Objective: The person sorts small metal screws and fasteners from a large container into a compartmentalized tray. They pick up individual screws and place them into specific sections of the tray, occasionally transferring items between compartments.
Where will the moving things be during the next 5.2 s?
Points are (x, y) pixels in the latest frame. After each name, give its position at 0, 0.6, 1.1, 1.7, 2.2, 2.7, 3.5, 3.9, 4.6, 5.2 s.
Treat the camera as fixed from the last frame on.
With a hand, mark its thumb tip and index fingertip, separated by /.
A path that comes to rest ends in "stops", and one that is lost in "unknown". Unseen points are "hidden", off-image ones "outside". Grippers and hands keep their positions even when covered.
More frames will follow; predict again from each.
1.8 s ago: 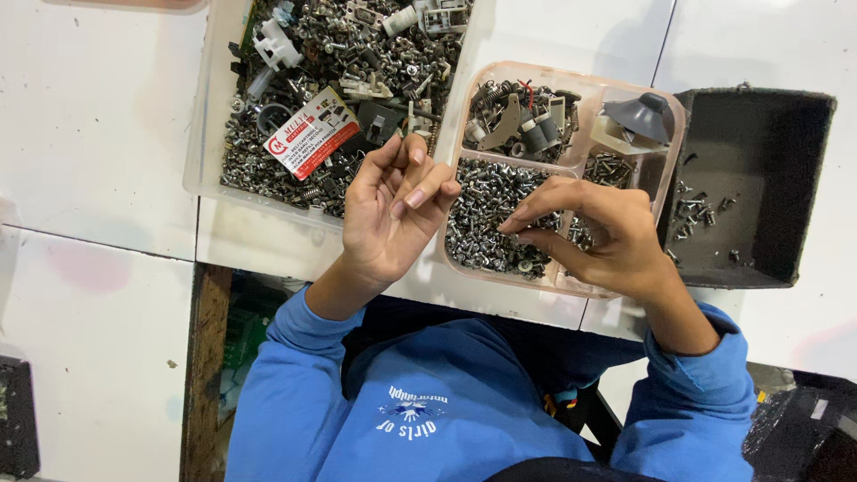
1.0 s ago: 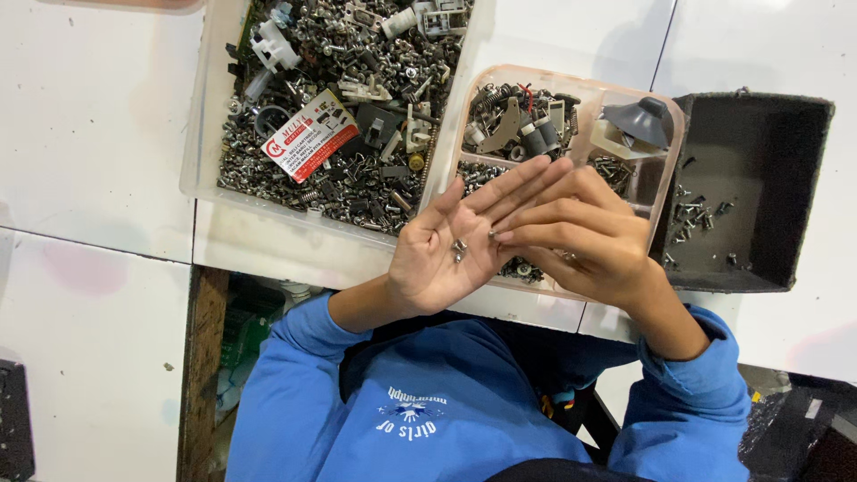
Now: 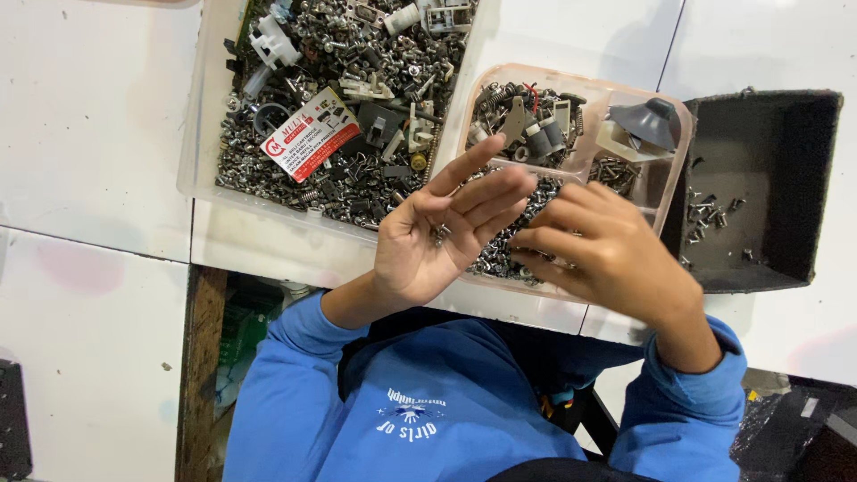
handful of small silver screws: (439, 234) (437, 234) (423, 222) (427, 222) (418, 219) (409, 213) (411, 214) (413, 213) (410, 215) (469, 300)
small silver screw: hidden hidden hidden hidden hidden hidden hidden hidden (562, 246) (508, 301)
left hand: (454, 208)/(495, 142) (419, 174)/(492, 140) (409, 156)/(468, 113) (405, 157)/(476, 118) (394, 144)/(466, 112) (392, 144)/(448, 113) (396, 150)/(450, 121) (397, 149)/(449, 123) (397, 152)/(441, 135) (495, 252)/(562, 242)
right hand: (512, 254)/(522, 241) (510, 246)/(523, 232) (515, 245)/(525, 227) (544, 225)/(552, 221) (501, 241)/(498, 232) (488, 249)/(485, 233) (491, 241)/(493, 242) (489, 244)/(492, 239) (569, 247)/(554, 242) (525, 298)/(516, 290)

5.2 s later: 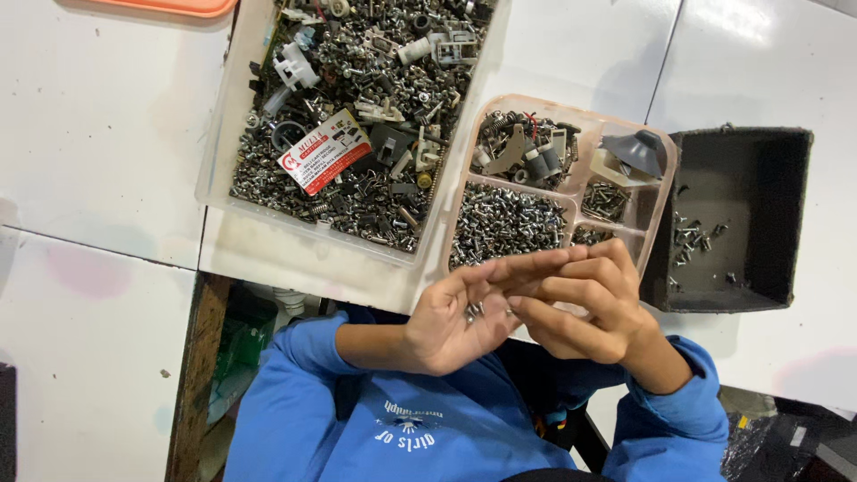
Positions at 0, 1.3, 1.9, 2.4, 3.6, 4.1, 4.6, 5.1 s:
handful of small silver screws: (473, 311) (412, 220) (414, 220) (418, 221) (404, 214) stops
left hand: (498, 265)/(561, 258) (432, 181)/(454, 115) (432, 184)/(455, 125) (429, 180)/(456, 122) (413, 174)/(434, 127) (408, 175)/(429, 133) (409, 173)/(430, 136) (408, 175)/(429, 140)
right hand: (527, 310)/(518, 301) (506, 231)/(505, 221) (518, 241)/(520, 237) (518, 257)/(510, 240) (519, 249)/(517, 226) (506, 249)/(515, 238) (515, 245)/(521, 224) (512, 247)/(515, 224)

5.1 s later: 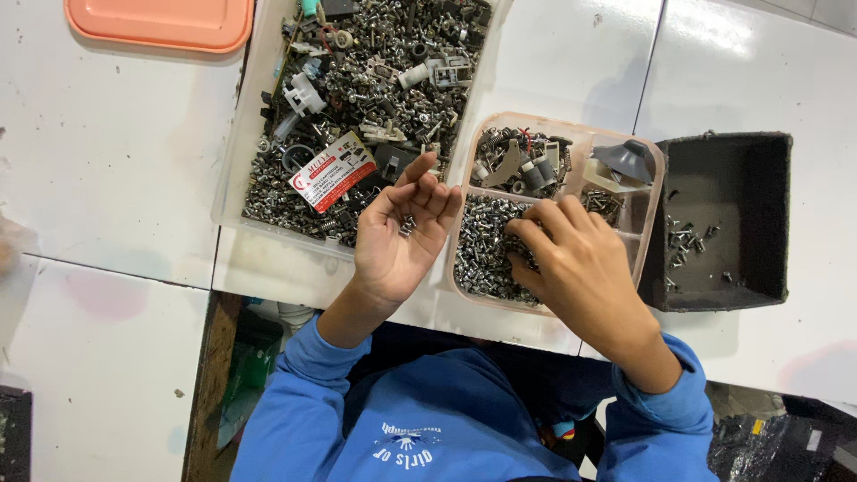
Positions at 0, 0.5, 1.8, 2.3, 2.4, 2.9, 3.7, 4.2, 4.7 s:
handful of small silver screws: (407, 225) (406, 226) (405, 226) (405, 227) (406, 227) (454, 252) (421, 242) hidden hidden
left hand: (411, 191)/(429, 158) (410, 191)/(428, 159) (410, 191)/(426, 165) (410, 192)/(426, 165) (410, 193)/(428, 164) (461, 196)/(524, 173) (415, 178)/(463, 161) (702, 159)/(718, 217) (779, 330)/(814, 242)
right hand: (511, 255)/(514, 233) (512, 242)/(514, 240) (518, 242)/(517, 233) (521, 232)/(514, 216) (520, 233)/(516, 211) (519, 239)/(514, 226) (703, 184)/(702, 181) (775, 242)/(738, 248) outside/(801, 244)

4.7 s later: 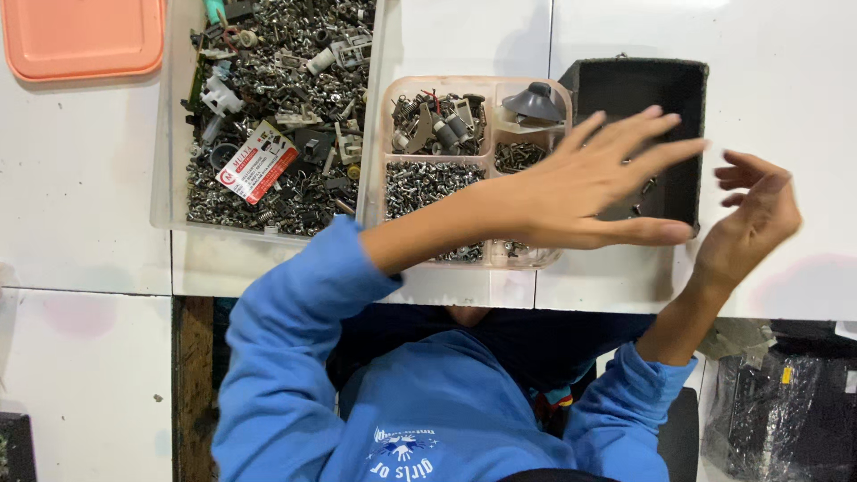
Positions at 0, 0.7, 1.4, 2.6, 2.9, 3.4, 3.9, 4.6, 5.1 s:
silver screw with washer head: hidden hidden hidden (456, 176) (468, 183) (475, 194) (469, 200) (459, 170) (459, 170)
left hand: (673, 236)/(705, 145) (421, 338)/(418, 337) (379, 425)/(382, 414) (454, 163)/(462, 150) (458, 187)/(477, 176) (466, 202)/(473, 203) (464, 196)/(473, 195) (450, 168)/(455, 166) (450, 169)/(455, 167)
right hand: (778, 176)/(727, 159) (455, 194)/(453, 163) (474, 171)/(473, 157) (460, 191)/(465, 183) (472, 180)/(471, 170) (474, 191)/(480, 190) (474, 196)/(482, 206) (484, 206)/(484, 193) (488, 214)/(499, 206)

